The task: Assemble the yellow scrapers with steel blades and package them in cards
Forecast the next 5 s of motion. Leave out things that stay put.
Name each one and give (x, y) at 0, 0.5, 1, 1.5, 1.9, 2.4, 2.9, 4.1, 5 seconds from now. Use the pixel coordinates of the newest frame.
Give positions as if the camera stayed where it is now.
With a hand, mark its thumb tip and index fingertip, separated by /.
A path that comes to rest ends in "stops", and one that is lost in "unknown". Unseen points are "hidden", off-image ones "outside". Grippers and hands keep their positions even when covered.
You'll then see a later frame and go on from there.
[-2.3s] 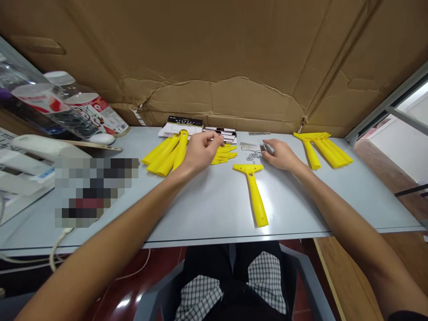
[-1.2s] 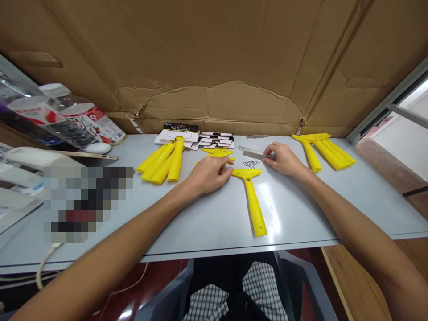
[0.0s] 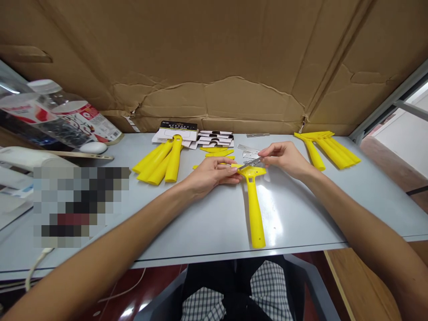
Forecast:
steel scraper blade: (251, 161) (248, 164) (245, 158) (242, 164) (241, 163) (242, 163) (243, 165) (244, 166) (246, 161)
left hand: (239, 169)/(236, 164) (238, 165)/(234, 158) (236, 164)/(234, 155) (235, 164)/(232, 162) (236, 165)/(235, 162) (236, 164)/(234, 157) (234, 163)/(230, 156) (237, 168)/(231, 157) (219, 167)/(220, 168)
right hand: (260, 161)/(262, 159) (259, 160)/(260, 155) (257, 161)/(260, 158) (252, 170)/(256, 165) (252, 169)/(256, 165) (252, 169)/(253, 162) (252, 166)/(252, 164) (253, 168)/(253, 161) (257, 163)/(258, 155)

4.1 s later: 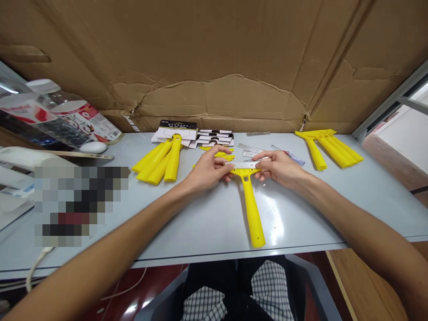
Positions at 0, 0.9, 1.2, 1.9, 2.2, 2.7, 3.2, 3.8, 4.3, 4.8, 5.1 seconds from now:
yellow blade clamp plate: hidden hidden hidden (214, 163) (213, 161) (214, 155) (243, 165) (242, 160) stops
left hand: (237, 167)/(230, 156) (218, 166)/(220, 167) (216, 158)/(222, 156) (207, 157)/(215, 153) (206, 154)/(216, 148) (217, 144)/(213, 137) (255, 160)/(249, 154) (229, 153)/(227, 153) (230, 158)/(226, 160) stops
right hand: (253, 167)/(253, 161) (257, 162)/(258, 154) (257, 162)/(257, 154) (259, 162)/(257, 154) (259, 163)/(256, 155) (257, 163)/(255, 156) (255, 167)/(253, 158) (257, 163)/(255, 155) (258, 161)/(260, 154) stops

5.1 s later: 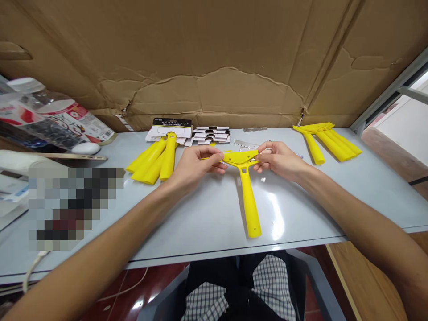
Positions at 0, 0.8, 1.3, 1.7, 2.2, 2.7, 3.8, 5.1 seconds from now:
yellow blade clamp plate: (239, 157) (241, 161) (240, 163) (239, 163) (240, 161) (240, 162) (240, 164) (240, 166)
left hand: (227, 154)/(223, 157) (229, 161)/(227, 157) (227, 163)/(221, 151) (228, 162)/(220, 152) (227, 157)/(227, 163) (230, 161)/(228, 171) (229, 163)/(227, 173) (228, 164)/(227, 173)
right hand: (256, 158)/(258, 151) (253, 160)/(255, 156) (253, 151)/(252, 154) (251, 160)/(253, 154) (253, 160)/(255, 150) (252, 160)/(254, 150) (258, 149)/(260, 150) (266, 165)/(258, 165)

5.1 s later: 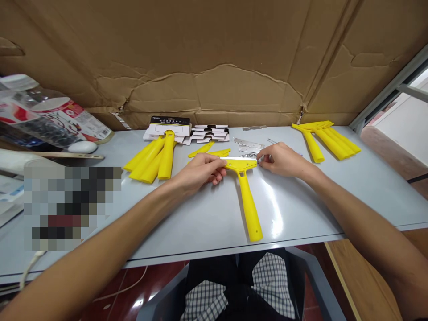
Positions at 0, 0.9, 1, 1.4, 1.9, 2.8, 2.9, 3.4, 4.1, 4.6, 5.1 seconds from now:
yellow scraper handle: (247, 199) (251, 210) (251, 210) (251, 210) (250, 210) (250, 196) (250, 196) (246, 193) (225, 189) (221, 192) (213, 183)
steel scraper blade: (239, 159) (235, 166) (235, 165) (234, 165) (234, 165) (241, 154) (241, 154) (239, 151) (239, 150) (238, 155) (234, 144)
yellow blade clamp plate: (239, 164) (241, 172) (241, 172) (241, 171) (241, 171) (241, 160) (241, 160) (240, 157) (237, 156) (237, 160) (231, 151)
small metal screw: (257, 160) (240, 169) (238, 170) (237, 170) (235, 170) (232, 161) (232, 161) (231, 158) hidden hidden (225, 147)
left hand: (227, 163)/(226, 172) (236, 169)/(232, 181) (237, 169)/(232, 182) (237, 169)/(232, 181) (235, 169)/(231, 181) (230, 160)/(228, 169) (230, 160)/(228, 169) (225, 152)/(225, 154) (233, 176)/(234, 166) (233, 181)/(235, 163) (233, 171)/(228, 172)
right hand: (265, 164)/(257, 163) (242, 168)/(241, 172) (241, 168)/(240, 173) (240, 169)/(237, 173) (251, 169)/(236, 173) (249, 159)/(250, 157) (249, 160)/(251, 157) (251, 157)/(252, 154) (246, 159)/(251, 157) (242, 160)/(249, 159) (255, 139)/(259, 145)

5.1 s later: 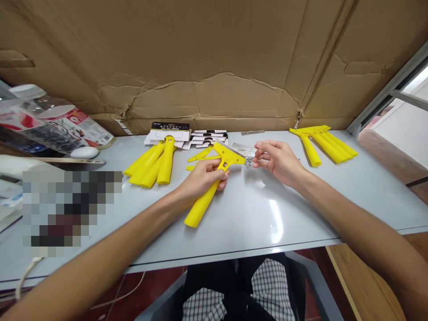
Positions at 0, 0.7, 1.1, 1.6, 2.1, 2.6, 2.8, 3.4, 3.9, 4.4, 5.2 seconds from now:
yellow scraper handle: (211, 187) (214, 188) (212, 190) (212, 190) (212, 190) (213, 190) (212, 190) (214, 193) (214, 195) (215, 196) (213, 190)
small metal screw: (223, 152) (223, 154) (222, 155) (221, 154) (220, 155) (221, 156) (221, 156) (223, 157) (224, 158) (227, 160) (219, 154)
small metal screw: hidden hidden hidden hidden hidden hidden (251, 158) (242, 165) (242, 166) (242, 168) (237, 158)
left hand: (231, 176)/(226, 176) (231, 176)/(230, 173) (232, 175)/(226, 176) (235, 173)/(224, 178) (236, 174)/(225, 177) (237, 174)/(225, 178) (238, 175)/(225, 178) (240, 177)/(227, 182) (242, 180)/(228, 183) (242, 180)/(227, 184) (236, 172)/(224, 176)
right hand: (252, 144)/(256, 149) (243, 159)/(245, 161) (243, 159)/(244, 161) (252, 145)/(254, 153) (259, 160)/(250, 160) (257, 160)/(253, 163) (256, 158)/(253, 160) (244, 165)/(244, 167) (245, 166)/(245, 170) (239, 174)/(250, 162) (281, 154)/(278, 148)

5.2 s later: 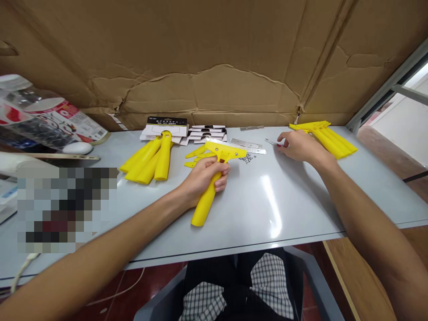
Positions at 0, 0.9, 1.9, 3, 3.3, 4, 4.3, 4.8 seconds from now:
small clear-handled screwdriver: (280, 144) (259, 155) (258, 154) (256, 150) stops
right hand: (280, 150)/(278, 144) (258, 157)/(253, 157) (260, 154)/(256, 161) (259, 149)/(258, 154) (261, 151)/(260, 151) (258, 153)/(261, 148) (258, 152)/(264, 152) (259, 152)/(261, 153)

